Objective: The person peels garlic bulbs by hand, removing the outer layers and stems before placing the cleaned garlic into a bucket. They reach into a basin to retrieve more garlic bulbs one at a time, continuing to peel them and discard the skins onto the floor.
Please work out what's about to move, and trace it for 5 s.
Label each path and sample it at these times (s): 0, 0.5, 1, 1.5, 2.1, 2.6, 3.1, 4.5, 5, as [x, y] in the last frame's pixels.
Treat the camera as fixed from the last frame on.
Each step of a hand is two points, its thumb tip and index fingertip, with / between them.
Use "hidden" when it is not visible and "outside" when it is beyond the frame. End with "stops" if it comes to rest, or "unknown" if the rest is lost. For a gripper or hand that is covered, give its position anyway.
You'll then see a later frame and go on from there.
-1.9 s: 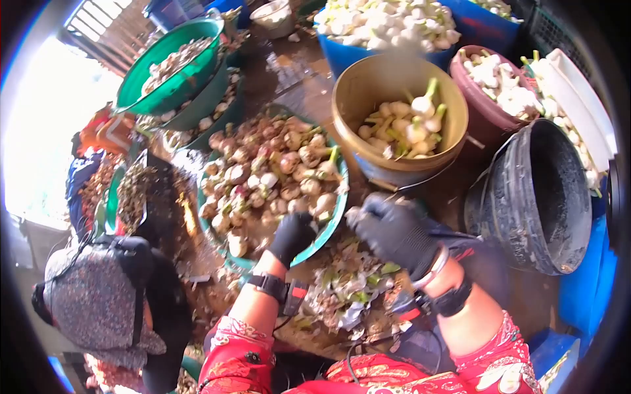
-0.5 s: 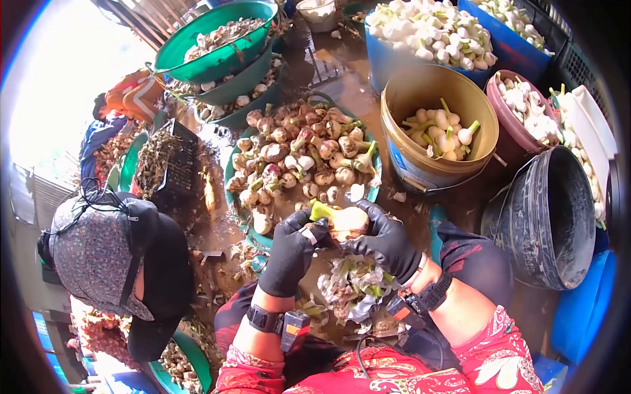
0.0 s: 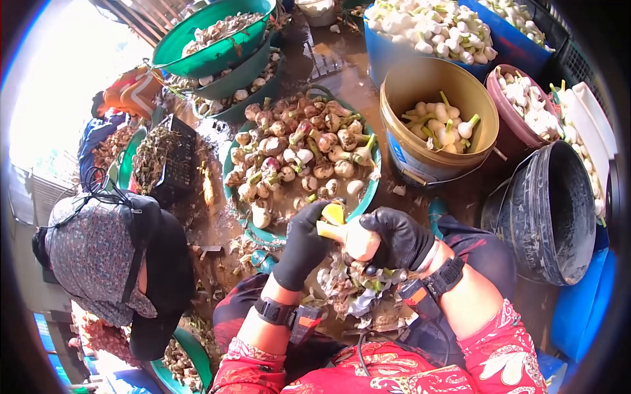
garlic bulb with thick green stem: [359, 239] [355, 231] [335, 230] [338, 219] [325, 203] [355, 220] [321, 189] [458, 115] [458, 115]
left hand: [334, 227]/[335, 206] [339, 226]/[341, 211] [318, 214]/[318, 215] [326, 205]/[326, 200] [295, 192]/[316, 198] [337, 208]/[339, 204] [322, 203]/[324, 196] [347, 207]/[343, 210] [330, 219]/[338, 217]
right hand: [366, 223]/[349, 238] [356, 236]/[343, 212] [360, 227]/[355, 219] [374, 237]/[379, 227] [388, 223]/[392, 219] [376, 221]/[381, 214] [432, 181]/[430, 182] [355, 228]/[358, 185] [347, 220]/[341, 199]

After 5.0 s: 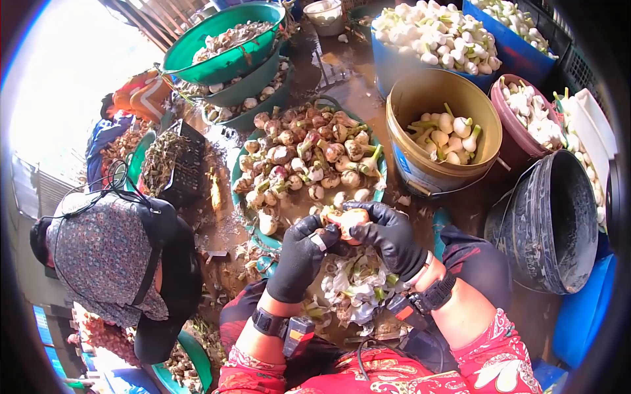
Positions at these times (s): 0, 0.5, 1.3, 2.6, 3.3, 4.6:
pinkish garlic bulb with pale stem: [353, 224] [377, 193] [354, 217] [354, 224] [357, 251] [314, 211]
left hand: [335, 228]/[342, 226] [361, 264]/[358, 261] [332, 218]/[336, 218] [329, 231]/[334, 225] [331, 228]/[332, 219] [308, 223]/[311, 215]
right hand: [351, 228]/[346, 208] [390, 188]/[376, 181] [348, 238]/[351, 199] [338, 237]/[355, 204] [357, 256]/[349, 247] [358, 276]/[347, 261]

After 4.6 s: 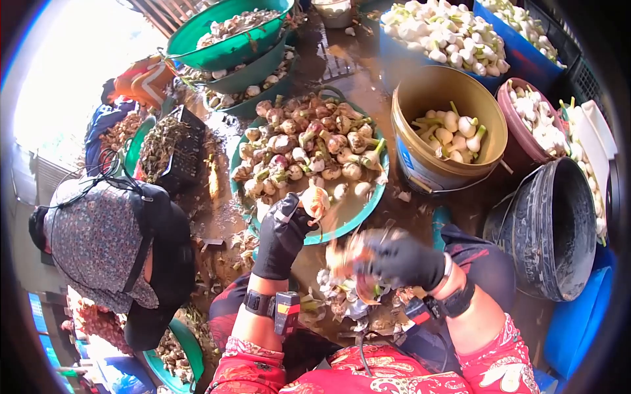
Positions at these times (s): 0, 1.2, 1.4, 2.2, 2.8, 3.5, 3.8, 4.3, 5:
pinkish garlic bulb with pale stem: [314, 202] [334, 217] [367, 211] [434, 107] stops
reddish-brown garlic bulb: hidden hidden hidden [306, 221] [340, 236] [324, 230] [335, 224] [335, 221] [340, 226]
left hand: [309, 214]/[312, 206] [310, 206]/[328, 210] [336, 219]/[345, 224] [299, 224]/[299, 217] [317, 235]/[327, 229] [306, 235]/[313, 230] [316, 222]/[327, 219] [314, 229]/[320, 223] [321, 237]/[328, 232]
right hand: [359, 271]/[348, 255] [357, 264]/[367, 208] [371, 230]/[367, 212] [389, 194]/[387, 185] [334, 258]/[340, 209] [327, 234]/[320, 212] [341, 223]/[330, 206] [325, 228]/[330, 209] [352, 210]/[329, 221]

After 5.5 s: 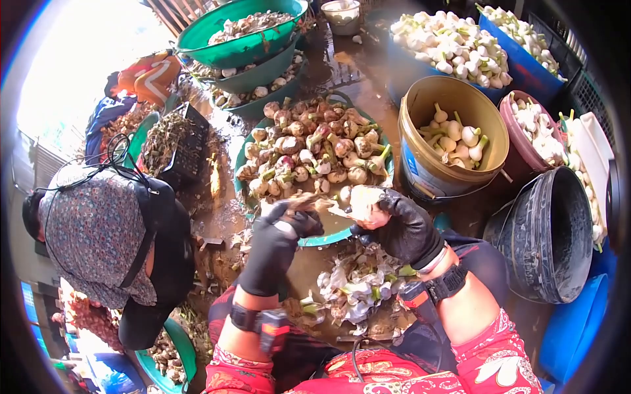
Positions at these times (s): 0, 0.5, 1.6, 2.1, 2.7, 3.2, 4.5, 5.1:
reddish-brown garlic bulb: [368, 207] [366, 213] [339, 215] [340, 219] [352, 217] [357, 218] [347, 227] [342, 225]
left hand: [307, 221]/[311, 203] [325, 226]/[330, 225] [347, 230]/[341, 199] [350, 233]/[341, 199] [367, 239]/[363, 210] [364, 229]/[367, 216] [350, 230]/[355, 208] [346, 238]/[339, 207]
right hand: [392, 197]/[371, 206] [371, 215]/[362, 196] [373, 209]/[368, 200] [376, 228]/[371, 224] [399, 206]/[389, 204] [376, 229]/[375, 218] [381, 205]/[379, 208] [377, 224]/[375, 221]

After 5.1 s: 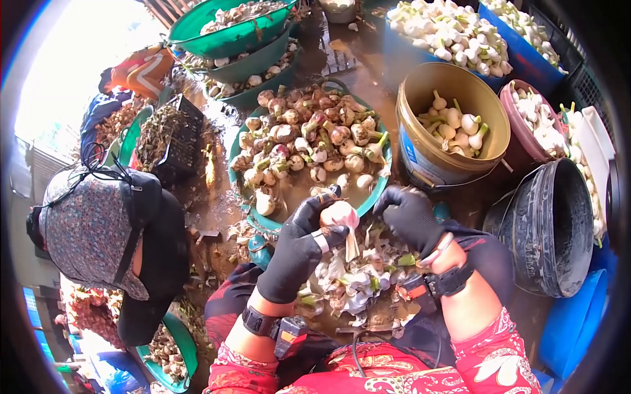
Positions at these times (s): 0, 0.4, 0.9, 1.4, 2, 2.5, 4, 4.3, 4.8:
reddish-brown garlic bulb: [339, 216] [360, 205] [344, 208] [347, 215] [348, 215] [348, 224] hidden hidden hidden
left hand: [343, 230]/[336, 197] [334, 224]/[326, 186] [360, 230]/[345, 191] [362, 237]/[360, 221] [363, 234]/[354, 196] [358, 241]/[362, 211] [351, 266]/[353, 251] [327, 230]/[319, 230] [330, 194]/[331, 191]
right hand: [376, 214]/[374, 210] [374, 210]/[361, 197] [368, 214]/[365, 198] [377, 200]/[374, 202] [377, 213]/[380, 211] [379, 215]/[371, 207] [429, 178]/[419, 169] [441, 175]/[429, 174] [434, 169]/[427, 162]

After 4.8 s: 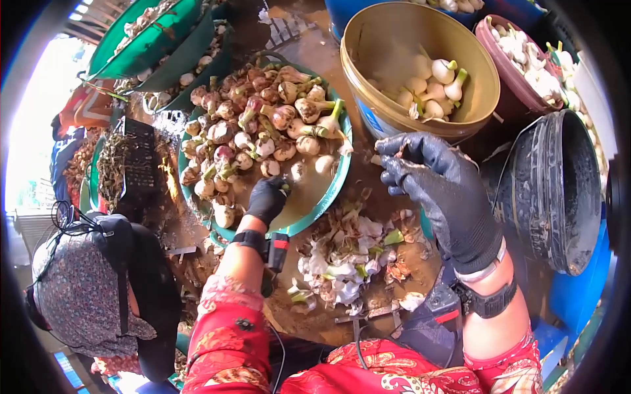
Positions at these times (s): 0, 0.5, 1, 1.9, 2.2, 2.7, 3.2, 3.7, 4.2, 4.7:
pale garlic bulb with short green stem: [277, 185] [299, 258] [286, 238] [284, 261] [290, 249] [296, 245] [303, 295] [269, 243] [280, 214] [426, 57]
left hand: [286, 190]/[287, 185] [260, 258]/[280, 236] [257, 260]/[265, 240] [256, 258]/[267, 245] [268, 265]/[273, 241] [268, 262]/[274, 241] [274, 264]/[266, 227] [240, 254]/[258, 265] [258, 229]/[262, 207] [226, 227]/[220, 204]
right hand: [395, 168]/[384, 155] [296, 272]/[291, 208] [279, 258]/[279, 207] [278, 295]/[261, 236] [279, 287]/[272, 213] [283, 289]/[273, 215] [287, 267]/[283, 285] [317, 246]/[309, 248] [351, 264]/[329, 226] [337, 227]/[337, 223]

